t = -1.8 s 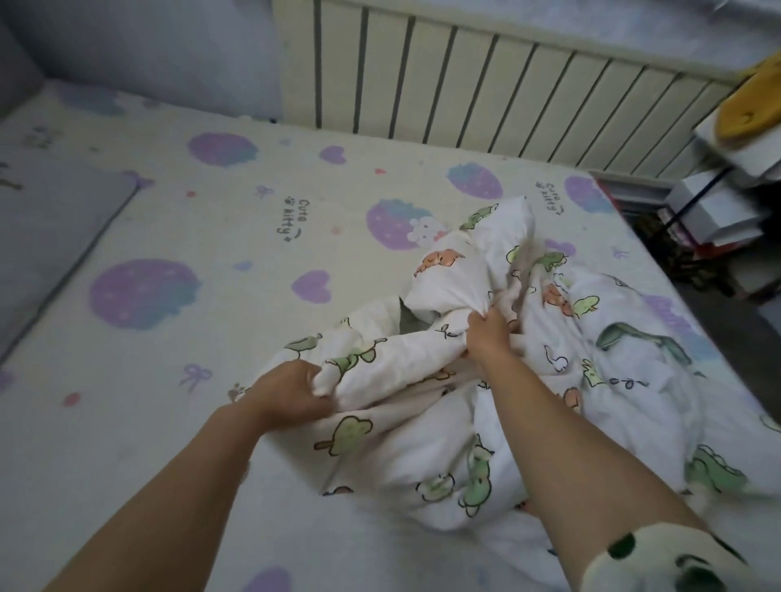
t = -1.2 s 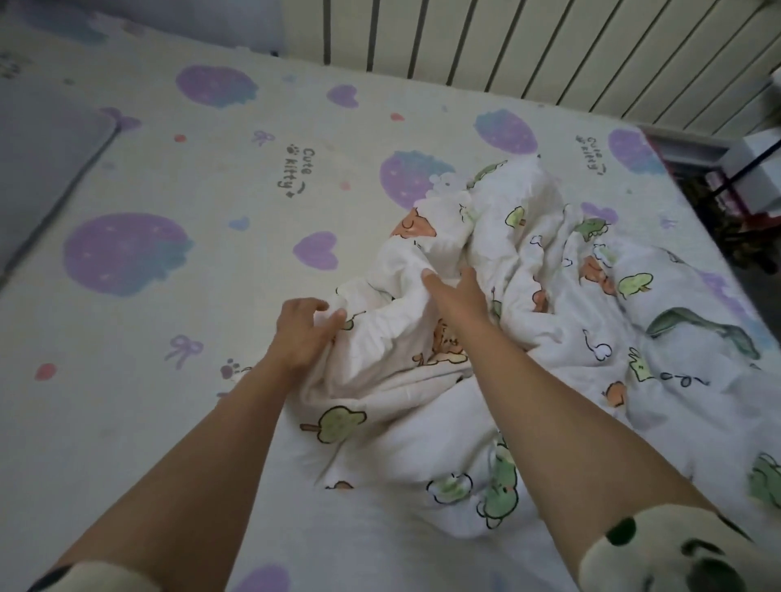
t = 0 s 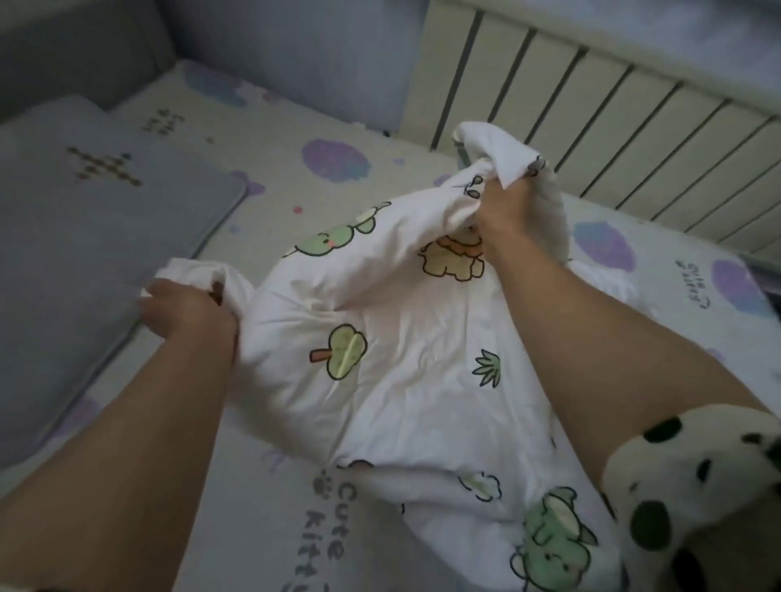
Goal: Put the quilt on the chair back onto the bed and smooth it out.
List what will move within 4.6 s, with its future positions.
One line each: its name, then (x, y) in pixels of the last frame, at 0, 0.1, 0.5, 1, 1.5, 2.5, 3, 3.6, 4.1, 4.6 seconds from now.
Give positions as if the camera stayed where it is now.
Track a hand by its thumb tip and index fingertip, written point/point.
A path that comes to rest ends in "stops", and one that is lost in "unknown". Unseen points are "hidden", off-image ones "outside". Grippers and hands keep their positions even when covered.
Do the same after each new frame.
white cartoon animal print quilt: (394, 327) (373, 310) (357, 319) (437, 369) (499, 412) (556, 422) (517, 393) (538, 424) (570, 429) (546, 422)

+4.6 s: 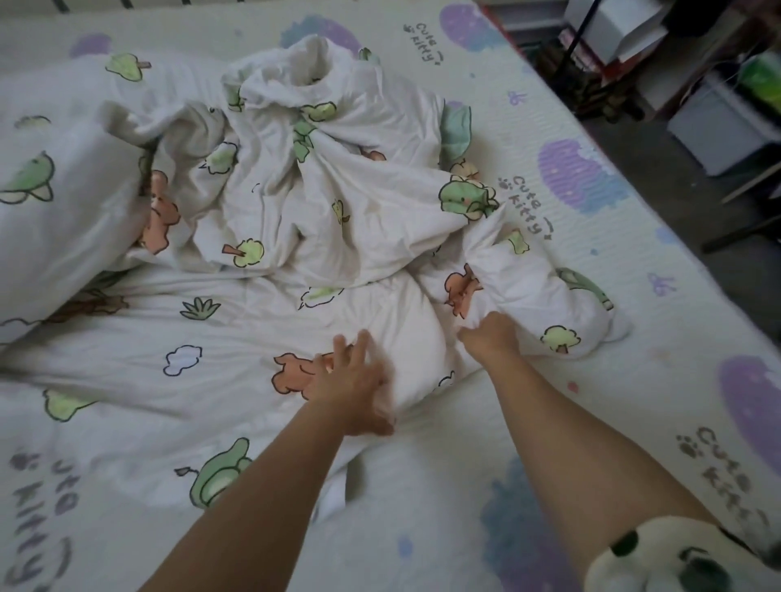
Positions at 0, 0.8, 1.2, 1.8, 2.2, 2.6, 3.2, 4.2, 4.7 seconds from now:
white cartoon animal print quilt: (269, 256) (237, 253) (311, 178) (442, 131) (448, 228) (454, 243) (424, 262) (550, 226) outside
left hand: (389, 420)/(377, 366) (220, 250)/(221, 269) (307, 137)/(289, 143) (536, 93)/(519, 112) (531, 333)/(518, 327) (553, 298)/(546, 283) (602, 332)/(598, 291) (727, 270)/(712, 262) outside
right hand: (458, 329)/(477, 330) (450, 325)/(462, 327) (626, 103)/(631, 87) outside (690, 320)/(672, 288) (682, 340)/(635, 312) (660, 337)/(658, 326) outside outside

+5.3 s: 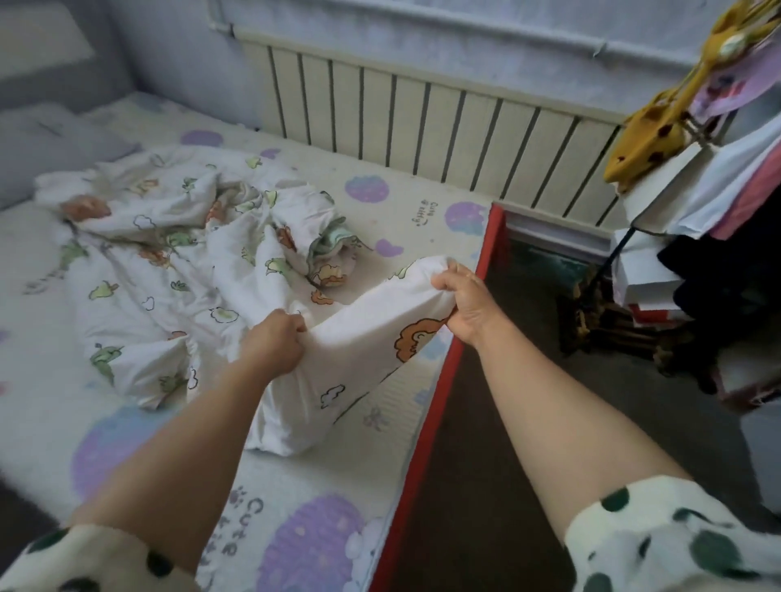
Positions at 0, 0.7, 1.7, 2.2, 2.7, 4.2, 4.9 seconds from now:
white cartoon animal print quilt: (214, 281) (237, 280) (220, 304) (208, 340) (211, 340) (277, 253) (318, 249)
left hand: (287, 337)/(299, 340) (373, 324)/(381, 327) (361, 252)/(356, 246) (349, 255)/(339, 247) (327, 247)/(314, 251) (384, 165)/(372, 168) (425, 184)/(418, 183)
right hand: (431, 286)/(437, 274) (501, 263)/(520, 246) (445, 234)/(427, 222) (395, 257)/(385, 252) (381, 272)/(380, 274) (421, 184)/(425, 180) (466, 169)/(462, 162)

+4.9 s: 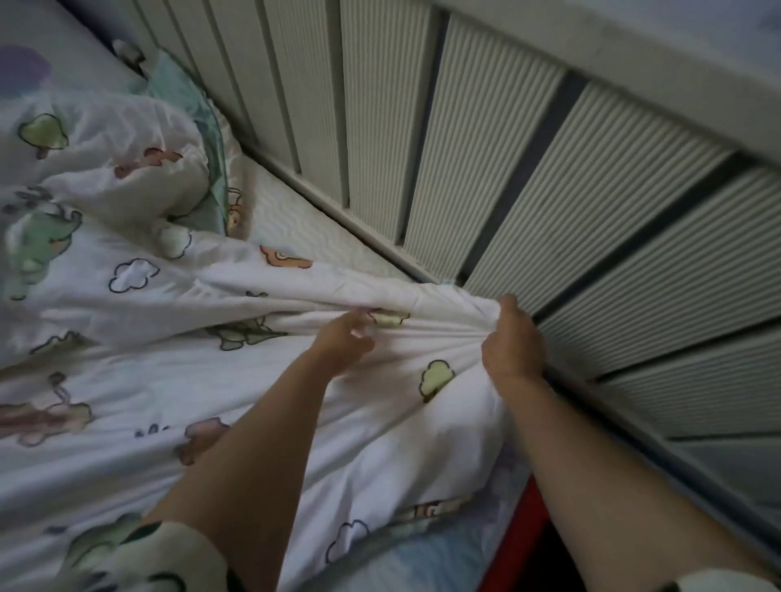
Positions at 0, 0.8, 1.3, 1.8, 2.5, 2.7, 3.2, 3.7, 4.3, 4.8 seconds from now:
white cartoon animal print quilt: (195, 336) (234, 337) (244, 359) (198, 345) (198, 345) (171, 337) (170, 334) (146, 383) (160, 454) (159, 457)
left hand: (371, 340)/(364, 319) (398, 427)/(394, 366) (462, 457)/(458, 420) (430, 416)/(422, 391) outside outside outside outside outside outside
right hand: (507, 330)/(507, 298) (466, 419)/(513, 415) (622, 428)/(633, 374) (500, 403)/(496, 360) outside outside outside outside outside outside

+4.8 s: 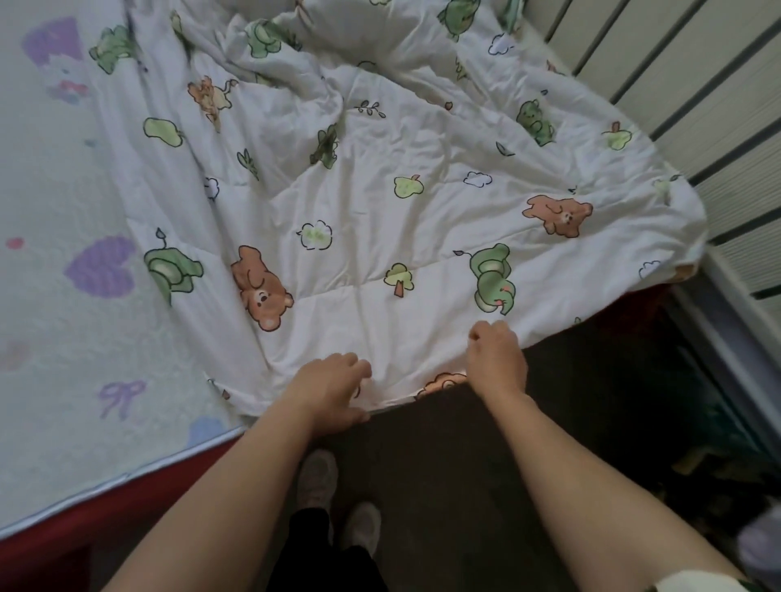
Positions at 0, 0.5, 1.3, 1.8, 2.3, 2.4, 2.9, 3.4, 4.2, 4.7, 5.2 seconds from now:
white cartoon animal print quilt: (384, 183) (375, 199) (399, 168) (399, 168) (365, 130) (364, 134) (448, 127) (426, 146) (353, 109) (249, 124) (291, 149)
left hand: (372, 410)/(372, 370) (418, 392)/(438, 367) (293, 286)/(304, 284) (45, 232)/(75, 223) (46, 193)/(71, 186) (70, 191)/(91, 185) (247, 124)/(240, 112) (294, 78)/(287, 87) outside outside outside
right hand: (475, 336)/(473, 333) (518, 334)/(525, 310) (368, 284)/(361, 266) (115, 214)/(117, 193) (158, 192)/(118, 128) (176, 165)/(151, 118) (383, 108)/(393, 83) (325, 96)/(322, 91) (103, 76)/(120, 85) outside outside

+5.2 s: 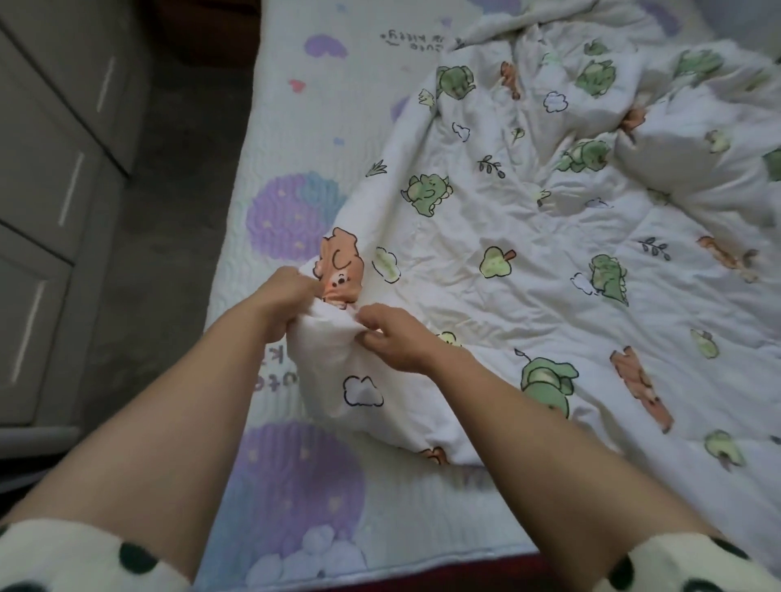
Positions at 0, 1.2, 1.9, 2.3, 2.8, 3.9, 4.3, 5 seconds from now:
white cartoon animal print quilt: (567, 244) (508, 326) (488, 323) (506, 336) (579, 300) stops
left hand: (324, 298)/(329, 293) (109, 515)/(100, 482) (222, 561)/(238, 555) outside (225, 563)/(256, 545) outside outside outside
right hand: (363, 335)/(362, 335) (177, 536)/(176, 508) (325, 587)/(324, 563) outside/(310, 578) outside/(333, 568) outside outside outside

